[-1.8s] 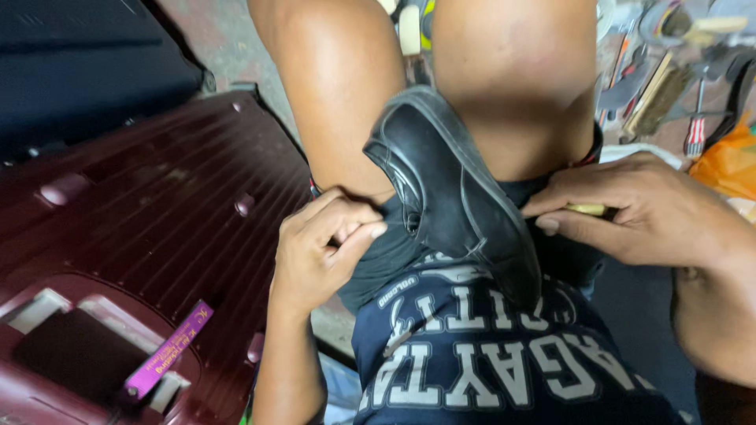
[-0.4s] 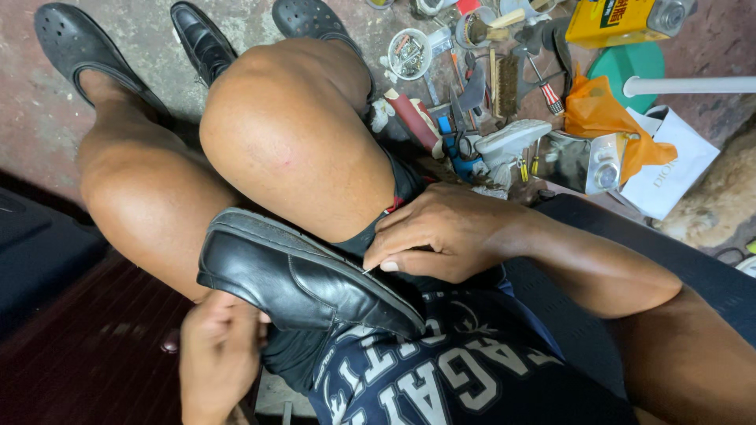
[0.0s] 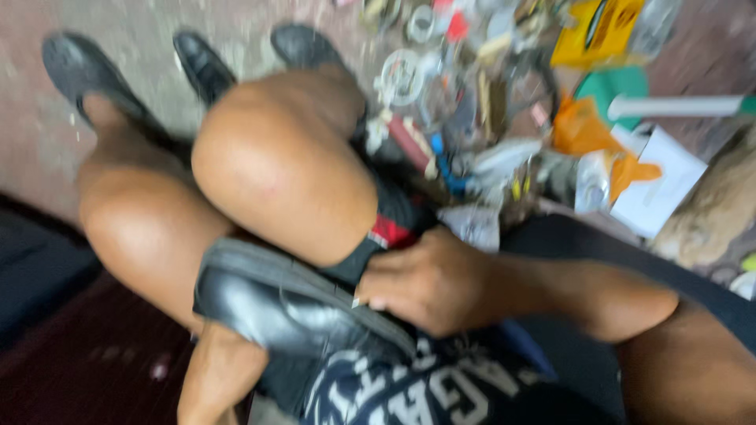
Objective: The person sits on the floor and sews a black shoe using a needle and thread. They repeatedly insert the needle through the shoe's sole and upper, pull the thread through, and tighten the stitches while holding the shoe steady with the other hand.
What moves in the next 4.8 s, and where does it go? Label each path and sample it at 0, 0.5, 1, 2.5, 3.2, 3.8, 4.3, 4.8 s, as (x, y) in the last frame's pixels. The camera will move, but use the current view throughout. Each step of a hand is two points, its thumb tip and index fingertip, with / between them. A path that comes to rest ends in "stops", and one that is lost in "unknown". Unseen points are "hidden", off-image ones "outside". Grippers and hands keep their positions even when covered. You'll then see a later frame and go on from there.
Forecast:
black leather shoe: (298, 305) (298, 302) (295, 297) (299, 295) (300, 296) (293, 293) (267, 281) (262, 276)
wooden-handled sewing awl: (357, 303) (357, 301) (357, 291) (358, 290) (361, 291) (407, 241) (419, 253) (431, 299)
black thread: hidden hidden hidden (196, 320) (198, 320) (372, 268) (381, 268) (376, 323)
left hand: (291, 291)/(295, 288) (286, 311)/(289, 305) (256, 328)/(251, 329) (295, 314)/(297, 288) (303, 313)/(301, 289) (280, 313)/(279, 304) (369, 276)/(354, 267) (334, 325)/(338, 286)
right hand: (380, 306)/(365, 298) (392, 316)/(364, 305) (384, 300)/(367, 289) (388, 303)/(364, 284) (373, 296)/(376, 285) (389, 260)/(437, 242) (401, 274)/(448, 259) (438, 331)/(437, 326)

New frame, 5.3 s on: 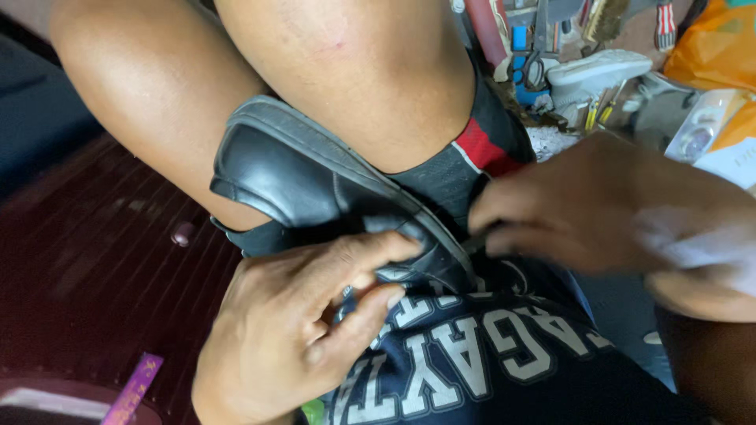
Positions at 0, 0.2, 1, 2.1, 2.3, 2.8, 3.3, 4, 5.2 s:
black leather shoe: (340, 195) (337, 191) (321, 190) (340, 195) (340, 191) (367, 176) (365, 175) (342, 189) (342, 195)
wooden-handled sewing awl: (482, 240) (524, 290) hidden (499, 210) (485, 211) (493, 193) (489, 195) (471, 207) hidden
black thread: hidden hidden hidden (476, 187) (465, 191) (445, 201) (217, 210) (455, 194) hidden
left hand: (396, 294)/(404, 244) (376, 288)/(433, 262) (495, 306)/(408, 107) (312, 233)/(309, 231) (297, 227)/(268, 250) (261, 253)/(262, 228) (78, 207)/(96, 262) (305, 226)/(269, 242) (317, 246)/(316, 238)
right hand: (498, 250)/(468, 228) (544, 285)/(534, 272) (590, 92)/(582, 80) (458, 269)/(455, 171) (429, 259)/(437, 168) (440, 233)/(447, 154) (436, 231)/(447, 153) (426, 257)/(421, 183) (440, 196)/(466, 223)

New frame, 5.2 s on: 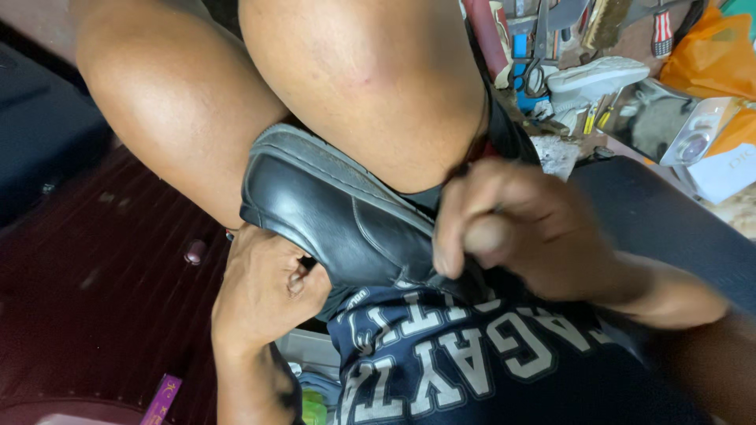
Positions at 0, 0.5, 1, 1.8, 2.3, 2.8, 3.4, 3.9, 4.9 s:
black leather shoe: (352, 215) (335, 218) (357, 220) (346, 226) (343, 225) (347, 212) (346, 203) (362, 199) (369, 196)
wooden-handled sewing awl: hidden (433, 211) hidden hidden (420, 263) (422, 240) (418, 236) (438, 220) (498, 194)
black thread: hidden hidden (466, 172) (241, 230) (241, 230) (241, 230) (241, 230) (272, 206) (478, 143)
left hand: (327, 260)/(326, 252) (317, 254)/(287, 280) (363, 253)/(290, 275) (369, 276)/(355, 241) (374, 270)/(363, 236) (402, 271)/(379, 235) (402, 266)/(383, 236) (276, 239)/(276, 248) (293, 216)/(313, 225)
right hand: (448, 225)/(471, 246) (391, 220)/(420, 228) (429, 196)/(449, 220) (497, 247)/(467, 237) (476, 284)/(434, 258) (471, 251)/(432, 236) (433, 241)/(451, 237) (456, 227)/(445, 210) (475, 208)/(443, 190)

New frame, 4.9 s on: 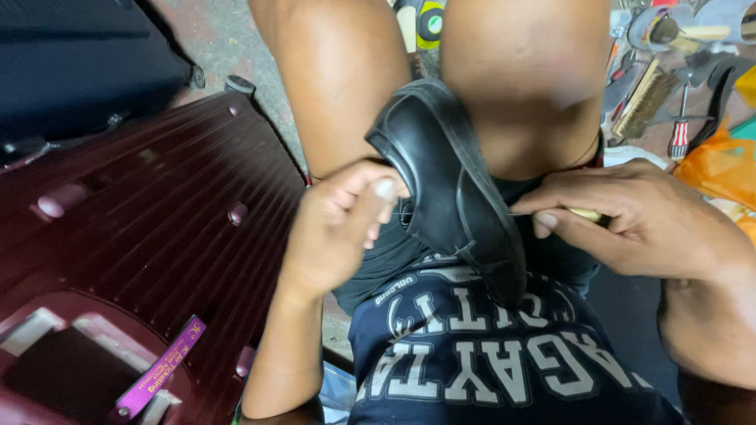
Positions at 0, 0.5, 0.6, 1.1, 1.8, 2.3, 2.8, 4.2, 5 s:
black leather shoe: (455, 189) (439, 196) (434, 190) (431, 202) (435, 201) (439, 196) (449, 188) (402, 182) (438, 164)
wooden-handled sewing awl: (573, 214) (475, 190) (464, 187) (479, 204) (497, 213) (500, 210) hidden (552, 244) (549, 222)
black thread: (579, 159) (546, 149) (541, 147) (519, 140) (538, 145) (536, 151) (539, 152) (309, 206) (486, 215)
left hand: (385, 188)/(397, 202) (387, 194)/(402, 184) (386, 193)/(403, 179) (390, 206)/(414, 181) (414, 211)/(430, 175) (398, 208)/(426, 186) (405, 193)/(394, 188) (441, 244)/(440, 237) (474, 222)/(473, 217)
right hand: (548, 223)/(518, 202) (495, 199)/(473, 193) (487, 190)/(466, 185) (501, 219)/(489, 194) (515, 226)/(522, 213) (508, 232)/(567, 211) (539, 208)/(592, 205) (526, 256)/(525, 251) (508, 222)/(517, 206)

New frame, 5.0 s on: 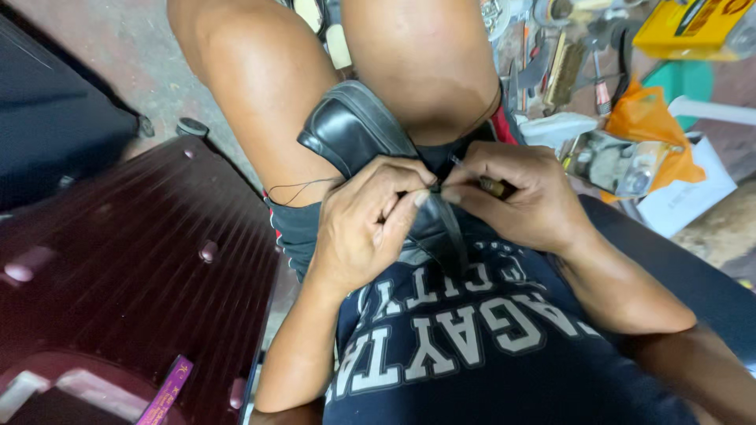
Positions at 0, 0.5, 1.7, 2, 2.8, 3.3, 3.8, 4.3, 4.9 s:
black leather shoe: (376, 151) (403, 138) (384, 160) (377, 164) (405, 155) (398, 133) (392, 129) (388, 141) (384, 152)
wooden-handled sewing awl: (487, 184) (516, 158) (484, 185) (473, 185) (503, 172) (498, 176) (487, 177) (476, 192) (537, 160)
black thread: (431, 189) (456, 170) (472, 163) (461, 169) (492, 140) (487, 154) (471, 160) (450, 181) (457, 203)
left hand: (420, 195)/(417, 191) (435, 175)/(432, 173) (342, 181)/(341, 168) (326, 207)/(301, 231) (442, 167)/(405, 134) (492, 176)/(486, 147) (465, 171)/(461, 163) (430, 201)/(428, 174) (463, 219)/(471, 135)
right hand: (453, 193)/(457, 177) (483, 170)/(481, 154) (452, 220)/(449, 144) (432, 220)/(432, 147) (510, 145)/(465, 144) (493, 151)/(461, 141) (484, 183)/(455, 136) (469, 210)/(464, 185) (498, 186)/(506, 180)

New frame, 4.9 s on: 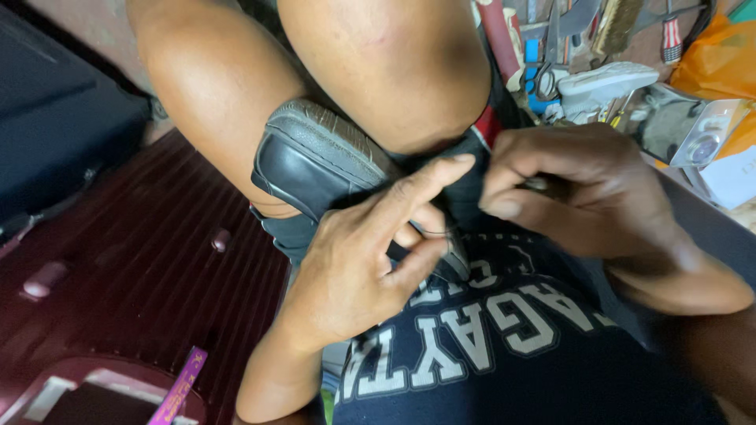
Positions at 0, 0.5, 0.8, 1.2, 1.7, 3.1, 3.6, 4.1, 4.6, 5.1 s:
black leather shoe: (348, 177) (332, 168) (329, 170) (337, 170) (344, 178) (349, 178) (355, 185) (347, 184) (350, 184) (354, 181)
wooden-handled sewing awl: (534, 183) (561, 98) (496, 162) (436, 221) (457, 195) (445, 175) (510, 149) (419, 174) (420, 166) (406, 200)
black thread: (435, 233) (402, 197) (424, 193) (419, 206) (446, 188) (421, 175) (409, 171) (399, 167) (406, 171) (414, 177)
left hand: (442, 250)/(451, 155) (454, 242)/(407, 111) (443, 237)/(398, 108) (437, 232)/(408, 129) (311, 206)/(307, 212) (337, 201)/(319, 216) (340, 211)/(349, 204) (355, 215)/(355, 197) (353, 218)/(349, 212) (376, 212)/(362, 180)
right hand: (484, 213)/(494, 206) (516, 94)/(522, 82) (569, 89)/(556, 54) (455, 206)/(430, 170) (421, 239)/(413, 167) (434, 237)/(408, 148) (470, 170)/(490, 180) (384, 188)/(410, 197) (387, 172)/(415, 184) (471, 134)/(449, 145)

